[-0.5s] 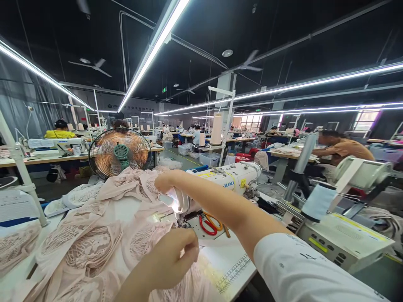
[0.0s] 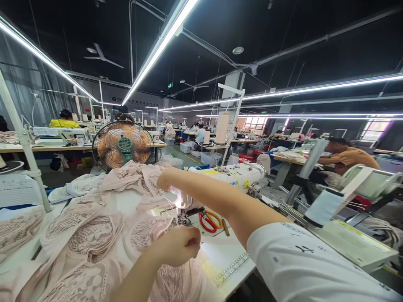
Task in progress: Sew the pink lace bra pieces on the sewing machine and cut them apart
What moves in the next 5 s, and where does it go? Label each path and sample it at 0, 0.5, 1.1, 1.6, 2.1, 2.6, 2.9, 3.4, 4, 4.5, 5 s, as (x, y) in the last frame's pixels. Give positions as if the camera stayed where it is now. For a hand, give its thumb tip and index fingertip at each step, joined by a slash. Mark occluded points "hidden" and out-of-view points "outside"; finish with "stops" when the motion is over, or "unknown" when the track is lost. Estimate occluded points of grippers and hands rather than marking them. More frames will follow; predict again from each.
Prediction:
left hand: (191, 249)/(192, 252) (184, 264)/(184, 269) (173, 271)/(172, 276) (162, 213)/(163, 219) (179, 210)/(178, 210) (182, 215)/(180, 215) (186, 225)/(185, 226) (184, 270)/(181, 271) (175, 209)/(174, 212) (183, 220)/(181, 222) (182, 225)/(180, 225)

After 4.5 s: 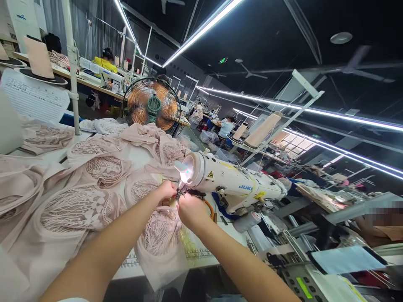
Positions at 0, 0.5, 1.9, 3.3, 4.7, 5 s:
red and orange scissors: (210, 211) (210, 211) (210, 211) (208, 200) (211, 261) (214, 222)
pale pink elastic strip: hidden hidden hidden (224, 232) (223, 228) (205, 218)
left hand: (181, 192)/(178, 193) (178, 195)/(175, 195) (198, 257)/(199, 253) (199, 220)/(187, 222) (195, 220)/(188, 224) (185, 210)/(178, 211)
right hand: (182, 207)/(182, 207) (182, 208)/(183, 209) (187, 223)/(186, 228) (211, 202)/(208, 201) (206, 261)/(213, 266) (213, 222)/(215, 225)

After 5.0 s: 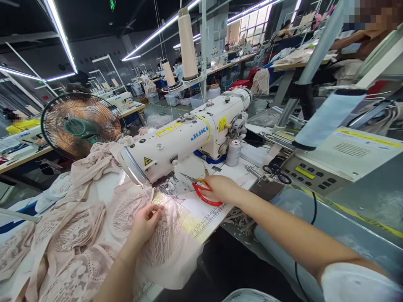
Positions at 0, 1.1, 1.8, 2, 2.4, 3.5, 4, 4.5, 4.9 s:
red and orange scissors: (203, 189) (191, 177) stops
pink lace bra piece: (151, 231) (151, 231) (152, 232) (150, 235) (150, 233) (152, 235) (153, 241) (161, 233) (158, 234)
pale pink elastic strip: (189, 196) (206, 194) (207, 187) (205, 189) (203, 197) (201, 196) (196, 200) (209, 196) (205, 197)
left hand: (164, 210)/(160, 215) (158, 207)/(161, 204) (159, 209)/(160, 207) (159, 207)/(161, 209) (157, 205)/(158, 206) (158, 204)/(158, 208) (159, 206)/(157, 210) (164, 209)/(169, 202) (163, 210)/(166, 207)
right hand: (201, 191)/(205, 190) (153, 207)/(154, 207) (158, 198)/(165, 200) (156, 199)/(164, 201) (157, 204)/(160, 206) (162, 206)/(156, 200) (163, 205)/(166, 208) (170, 192)/(169, 195) (165, 193)/(167, 197)

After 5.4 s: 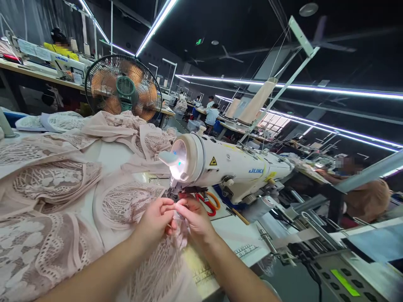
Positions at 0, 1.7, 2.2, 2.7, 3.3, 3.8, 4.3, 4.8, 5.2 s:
pink lace bra piece: (151, 239) (145, 240) (157, 250) (157, 250) (143, 242) stops
left hand: (179, 210)/(176, 206) (162, 201)/(164, 197) (176, 171)/(180, 155) (155, 187)/(158, 170) (151, 193)/(156, 191) stops
right hand: (175, 204)/(176, 209) (175, 199)/(174, 204) (178, 200)/(175, 202) (175, 198)/(173, 202) stops

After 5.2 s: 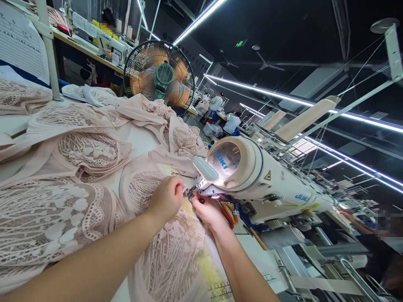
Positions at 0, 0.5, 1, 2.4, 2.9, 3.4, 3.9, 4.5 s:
left hand: (176, 187)/(183, 188) (177, 187)/(183, 188) (177, 186)/(183, 187) (191, 207)/(192, 198) stops

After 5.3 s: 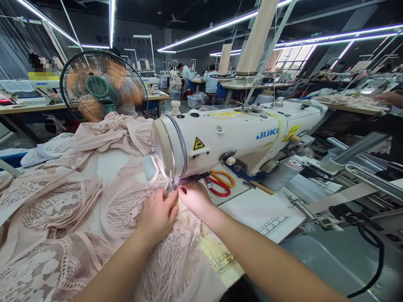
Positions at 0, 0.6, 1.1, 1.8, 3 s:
left hand: (174, 206)/(177, 194) (174, 205)/(174, 197) (173, 207)/(174, 201) stops

